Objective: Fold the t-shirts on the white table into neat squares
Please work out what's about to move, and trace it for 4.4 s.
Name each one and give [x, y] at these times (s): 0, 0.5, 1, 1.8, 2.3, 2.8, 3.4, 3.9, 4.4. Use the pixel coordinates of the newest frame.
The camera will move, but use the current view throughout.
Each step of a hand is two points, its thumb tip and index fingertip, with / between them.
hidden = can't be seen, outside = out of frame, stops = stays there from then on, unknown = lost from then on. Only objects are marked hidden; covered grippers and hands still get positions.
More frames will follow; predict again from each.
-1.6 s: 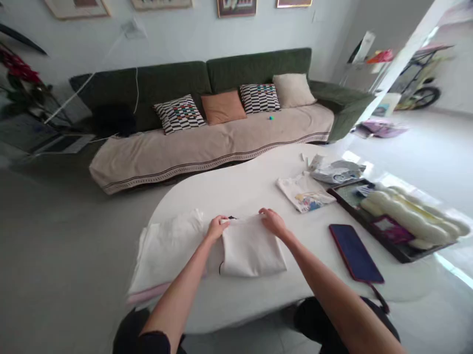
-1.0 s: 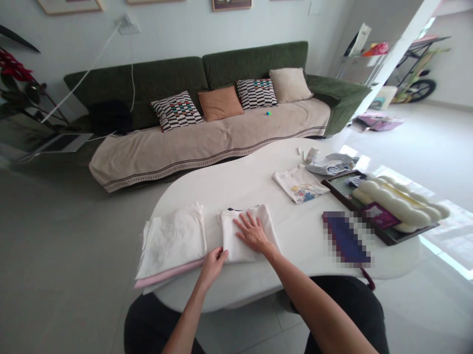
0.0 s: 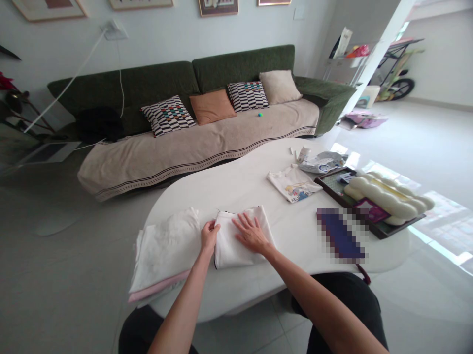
white jersey with navy collar: [242, 238] [241, 238] [245, 239] [253, 238] [252, 230] [256, 231] [263, 239] [290, 181] [294, 178]
left hand: [219, 225]/[218, 223] [222, 220]/[219, 214] [223, 219]/[225, 217] [225, 259]/[227, 255] [291, 290]/[294, 288] [230, 227]/[228, 224] [248, 248]/[243, 237] [285, 194]/[270, 179] [285, 204]/[278, 199]
right hand: [237, 235]/[234, 219] [246, 223]/[247, 208] [262, 213]/[257, 206] [293, 255]/[289, 249] [266, 200]/[258, 187] [271, 249]/[274, 247] [287, 241]/[282, 236] [310, 178]/[303, 171] [289, 198]/[285, 184]

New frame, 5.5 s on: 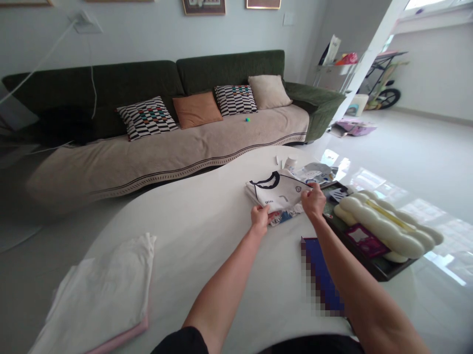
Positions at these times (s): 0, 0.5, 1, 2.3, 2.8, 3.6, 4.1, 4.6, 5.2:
white jersey with navy collar: [281, 193] [279, 197] [274, 201] stops
white t-shirt with pink print: [100, 295] [100, 295] [100, 295] [55, 335] outside [69, 306] [75, 225] [194, 263] [210, 270]
left hand: [271, 205]/[265, 207] [267, 241]/[262, 239] [146, 335]/[153, 328] outside outside unknown
right hand: [307, 195]/[308, 187] [274, 217]/[276, 204] [263, 218]/[267, 204] [218, 333]/[217, 291] outside unknown

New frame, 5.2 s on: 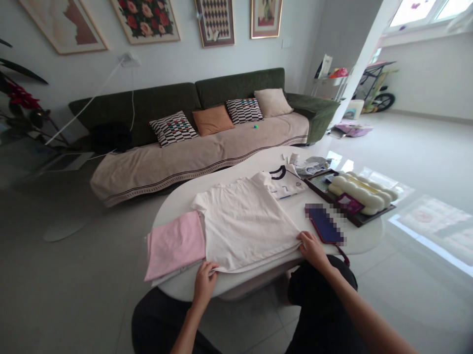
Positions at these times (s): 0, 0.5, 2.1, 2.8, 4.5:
white t-shirt with pink print: [244, 223] [247, 221] [251, 229] [250, 231] [248, 233]
left hand: [214, 272]/[220, 269] [213, 272]/[218, 272] [197, 209]/[194, 211] [187, 210]/[185, 210] [190, 210]/[189, 211]
right hand: [304, 245]/[297, 240] [308, 233]/[306, 236] [224, 298]/[222, 283] [232, 294]/[224, 291] [230, 298]/[223, 292]

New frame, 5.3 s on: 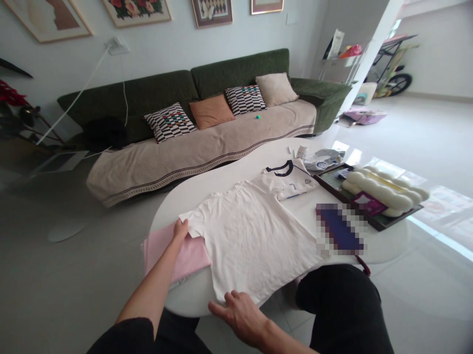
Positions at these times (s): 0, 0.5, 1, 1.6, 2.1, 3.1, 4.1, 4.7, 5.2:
white t-shirt with pink print: [253, 238] [265, 231] [268, 232] [267, 235] [264, 230] [266, 231] [258, 240] [253, 241] [251, 239]
right hand: [227, 311]/[219, 308] [261, 277]/[260, 280] [265, 279]/[260, 270] [270, 275]/[263, 269] [272, 260]/[265, 256] [272, 180]/[273, 177] [292, 235]/[291, 231] [288, 285]/[280, 285] [266, 262]/[258, 244]

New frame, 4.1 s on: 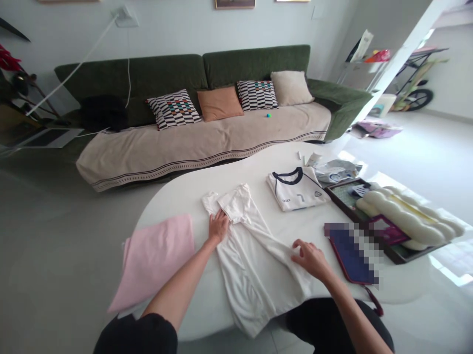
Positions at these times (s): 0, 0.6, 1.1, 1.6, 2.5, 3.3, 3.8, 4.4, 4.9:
white t-shirt with pink print: [255, 256] [251, 258] [248, 254] [248, 254] [244, 251] [250, 325] [244, 262] [240, 258] [244, 257]
left hand: [227, 220]/[231, 219] [223, 209]/[223, 211] [252, 207]/[246, 196] [254, 204]/[247, 192] [236, 332]/[250, 309] outside [224, 237]/[223, 237] [244, 264]/[238, 241] [217, 230]/[212, 224]
right hand: [295, 256]/[294, 251] [289, 324]/[279, 323] [263, 286]/[256, 263] unknown

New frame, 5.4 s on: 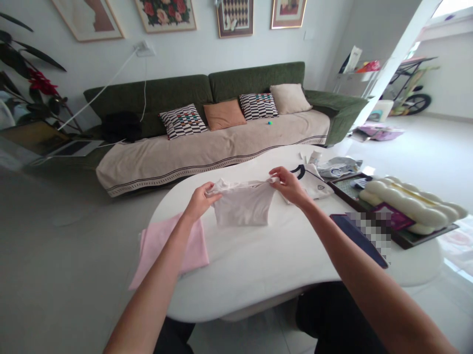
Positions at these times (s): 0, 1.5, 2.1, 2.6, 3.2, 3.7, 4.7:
white t-shirt with pink print: [242, 203] [258, 247] [277, 261] [306, 157] [305, 182] stops
pink t-shirt: [167, 249] [167, 249] [167, 249] [167, 249] [167, 249] [170, 247] [213, 278]
left hand: [224, 198]/[222, 193] [237, 264]/[235, 259] [248, 262]/[248, 256] [282, 158]/[283, 159] [300, 200]/[288, 193] [195, 240]/[192, 231] outside
right hand: [273, 186]/[269, 178] [283, 279]/[283, 273] [313, 267]/[307, 266] [332, 154]/[331, 153] [324, 187]/[325, 181] [291, 220]/[287, 211] [239, 241]/[239, 228]

